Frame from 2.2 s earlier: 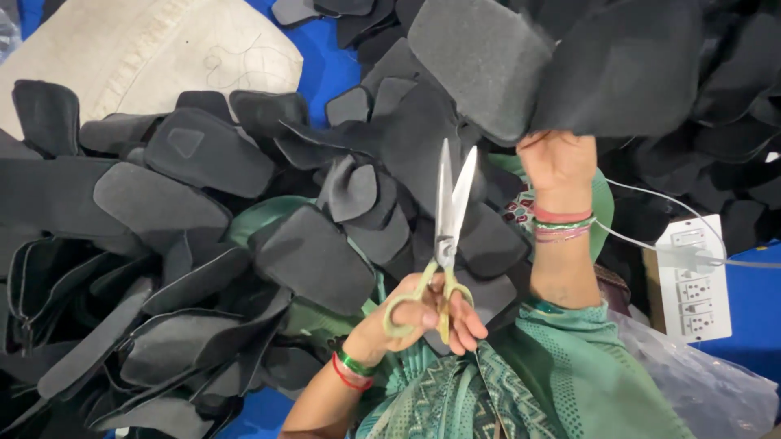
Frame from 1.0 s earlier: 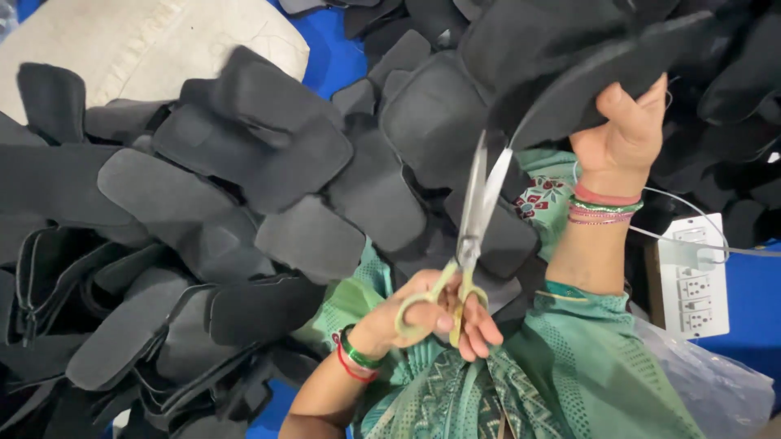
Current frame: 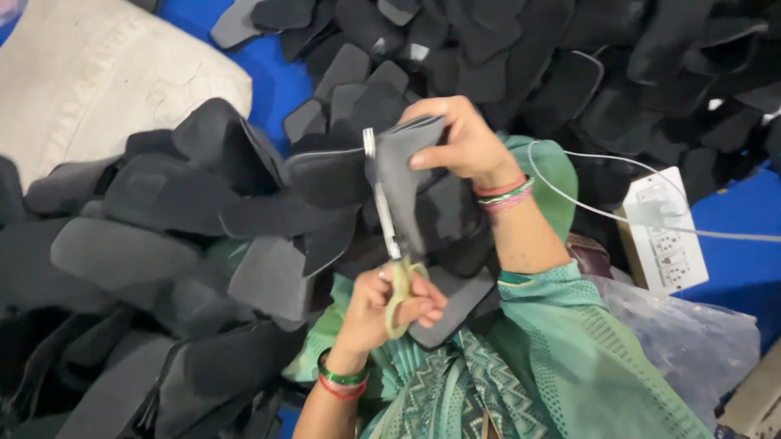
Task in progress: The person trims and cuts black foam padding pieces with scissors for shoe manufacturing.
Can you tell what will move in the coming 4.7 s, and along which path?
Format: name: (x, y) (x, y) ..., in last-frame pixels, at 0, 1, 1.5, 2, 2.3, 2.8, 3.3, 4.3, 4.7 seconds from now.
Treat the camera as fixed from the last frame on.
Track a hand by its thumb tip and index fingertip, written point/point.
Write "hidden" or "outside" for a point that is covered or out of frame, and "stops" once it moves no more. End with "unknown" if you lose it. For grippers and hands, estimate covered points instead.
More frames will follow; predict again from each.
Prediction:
large scissors with pale yellow handles: (395, 248) (384, 245) (295, 273) (186, 287) (177, 310) (169, 305) (115, 335) (364, 224) (352, 230)
bunch of black foam padding pieces: (415, 177) (414, 124) hidden hidden hidden hidden hidden hidden hidden
string of black and gray foam padding pieces: hidden hidden hidden hidden hidden (253, 127) (380, 36) (487, 154) (520, 140)
left hand: (427, 306)/(426, 294) (407, 312)/(416, 304) (349, 302)/(342, 289) (257, 297)/(251, 287) (258, 300)/(252, 292) (239, 301)/(230, 294) (209, 332)/(197, 317) (403, 279)/(398, 268) (400, 269)/(390, 259)
right hand: (413, 171)/(404, 140) (457, 122)/(451, 99) (437, 172)/(409, 109) (428, 435)/outside (261, 198)/(247, 167) (248, 87)/(249, 66) outside (538, 147)/(552, 136) (527, 145)/(533, 125)

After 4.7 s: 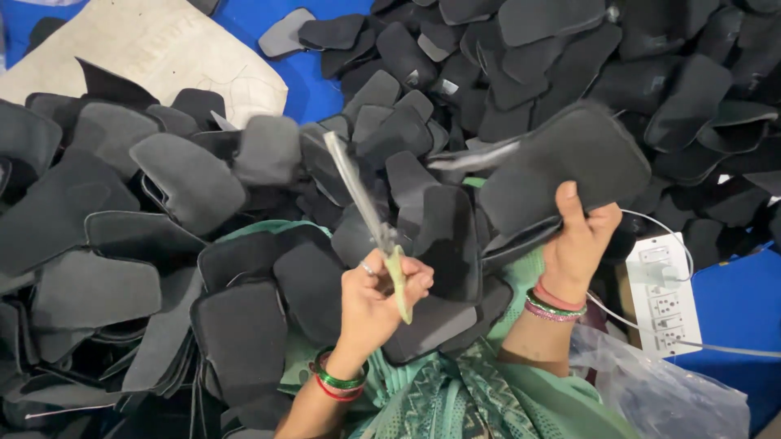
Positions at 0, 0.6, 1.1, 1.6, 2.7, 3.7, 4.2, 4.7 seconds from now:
large scissors with pale yellow handles: (386, 239) (366, 247) (409, 276) (445, 287) (442, 289) (417, 276) (354, 233) (327, 248)
string of black and gray foam padding pieces: (555, 177) (431, 259) (502, 131) (479, 141) (514, 171) (487, 187) (453, 214) (410, 192)
left hand: (426, 282)/(417, 272) (426, 272)/(389, 231) (433, 340)/(435, 313) (452, 355)/(455, 360) (452, 355)/(448, 344) (446, 337)/(441, 328) (429, 263)/(404, 254) (411, 255)/(382, 247)
right hand: (561, 182)/(568, 165) (471, 285)/(434, 207) (472, 202)/(508, 125) (445, 211)/(450, 181) (554, 199)/(570, 143) (509, 194)/(482, 186) (500, 157)/(472, 148) (445, 246)/(440, 220)

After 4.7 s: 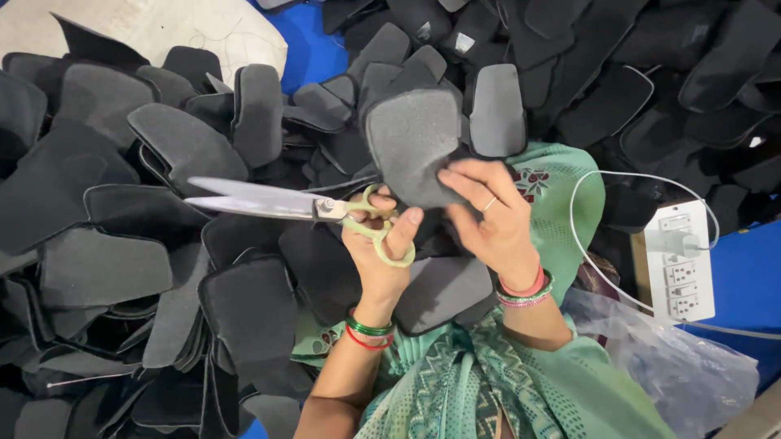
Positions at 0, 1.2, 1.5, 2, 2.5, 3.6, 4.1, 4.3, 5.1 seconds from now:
large scissors with pale yellow handles: (325, 209) (451, 257) (455, 262) (402, 233) (424, 256) (481, 250) (475, 276) (439, 231) (442, 221)
string of black and gray foam padding pieces: (415, 146) (531, 126) (503, 155) (541, 85) (499, 208) (574, 59) (572, 189) (480, 114) (581, 80)
left hand: (415, 215)/(383, 206) (448, 321)/(458, 320) (465, 329)/(470, 322) (445, 289)/(447, 289) (453, 302)/(456, 295) (456, 320)/(488, 306) (447, 344)/(465, 338) (456, 311)/(464, 297) (415, 285)/(446, 290)
right hand: (452, 206)/(448, 178) (534, 155)/(580, 76) (504, 181)/(487, 108) (550, 112)/(548, 84) (575, 196)/(550, 155) (622, 65)/(626, 19) (560, 165)/(549, 142) (496, 171)/(491, 127) (574, 121)/(598, 84)

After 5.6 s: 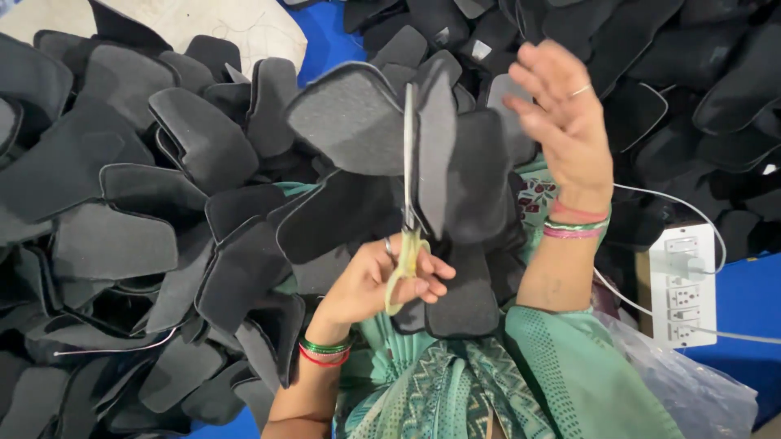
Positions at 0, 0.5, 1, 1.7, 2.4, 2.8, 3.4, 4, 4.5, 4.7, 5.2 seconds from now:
large scissors with pale yellow handles: (410, 223) (424, 225) (423, 228) (444, 205) (462, 234) (413, 229) (462, 252) (433, 263) (421, 261) (448, 258) (475, 218)
string of black and gray foam padding pieces: (433, 152) (423, 147) (593, 62) (529, 101) (510, 129) (547, 95) (591, 110) (463, 208) (572, 39) (638, 33) (548, 188)
left hand: (421, 283)/(426, 267) (436, 303)/(446, 284) (449, 305)/(453, 285) (448, 289)/(466, 272) (465, 314)/(486, 288) (457, 294)/(455, 275) (435, 320)/(467, 319) (442, 331)/(453, 315) (449, 332)/(451, 313) (431, 344)/(465, 328) (466, 301)/(491, 291)
right hand: (522, 135)/(532, 66) (411, 180)/(458, 83) (582, 55)/(616, 44) (518, 145)/(543, 120) (492, 153)/(504, 118) (521, 136)/(534, 99) (613, 119)/(632, 87) (521, 155)/(479, 65) (664, 43)/(672, 28) (771, 5)/outside (685, 154)/(693, 81)

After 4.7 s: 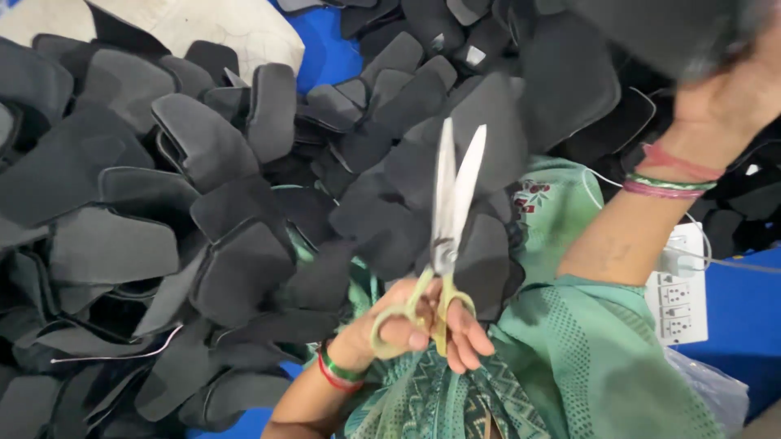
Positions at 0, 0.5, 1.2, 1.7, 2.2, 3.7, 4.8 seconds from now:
large scissors with pale yellow handles: (444, 254) (472, 215) (423, 224) (474, 219) (454, 242) (439, 221) (487, 220)
string of black and gray foam padding pieces: (635, 43) (544, 188) (510, 61) (571, 64) (514, 229) (506, 171) (630, 33)
left hand: (424, 338)/(459, 323) (460, 297)/(486, 288) (447, 298)/(450, 285) (464, 292)/(481, 280) (460, 289)/(473, 273) (445, 297)/(455, 281) (456, 295)/(486, 294)
right hand: (762, 19)/outside (677, 159)/(687, 87) (544, 77)/(540, 54) (598, 95)/(573, 80) (600, 142)/(515, 80) (611, 159)/(577, 131) (703, 5)/outside

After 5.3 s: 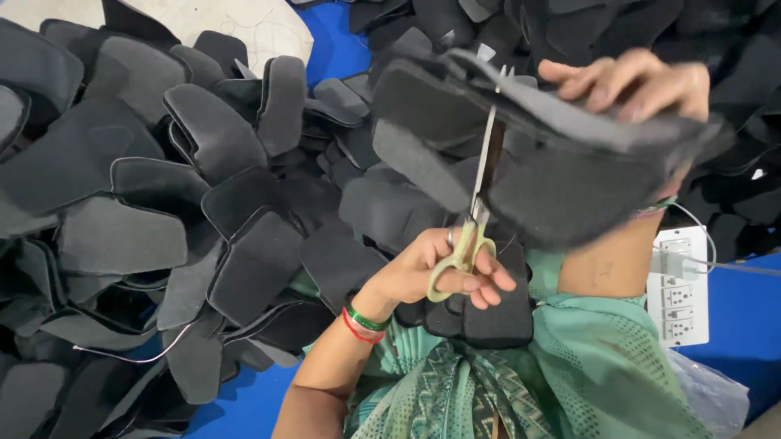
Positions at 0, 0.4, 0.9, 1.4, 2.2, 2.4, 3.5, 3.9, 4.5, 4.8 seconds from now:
large scissors with pale yellow handles: (477, 213) (484, 239) (478, 231) (466, 220) (464, 236) (460, 234) (470, 222) (448, 223) (457, 216) (455, 245)
string of black and gray foam padding pieces: (555, 152) (487, 176) (497, 177) (539, 46) (505, 181) (487, 179) (520, 198) (491, 193) (524, 146) (494, 195)
left hand: (470, 280)/(484, 269) (467, 303)/(480, 291) (483, 287)/(489, 270) (447, 294)/(478, 285) (456, 299)/(467, 287) (460, 301)/(468, 289) (464, 288)/(472, 274) (461, 284)/(464, 271) (450, 289)/(463, 277) (445, 310)/(456, 296)
right hand: (666, 161)/(635, 108) (563, 160)/(498, 72) (518, 163)/(508, 129) (605, 46)/(611, 20) (557, 139)/(508, 35) (490, 162)/(476, 110) (693, 173)/(652, 115) (523, 153)/(512, 119) (641, 111)/(629, 100) (582, 143)/(539, 30)

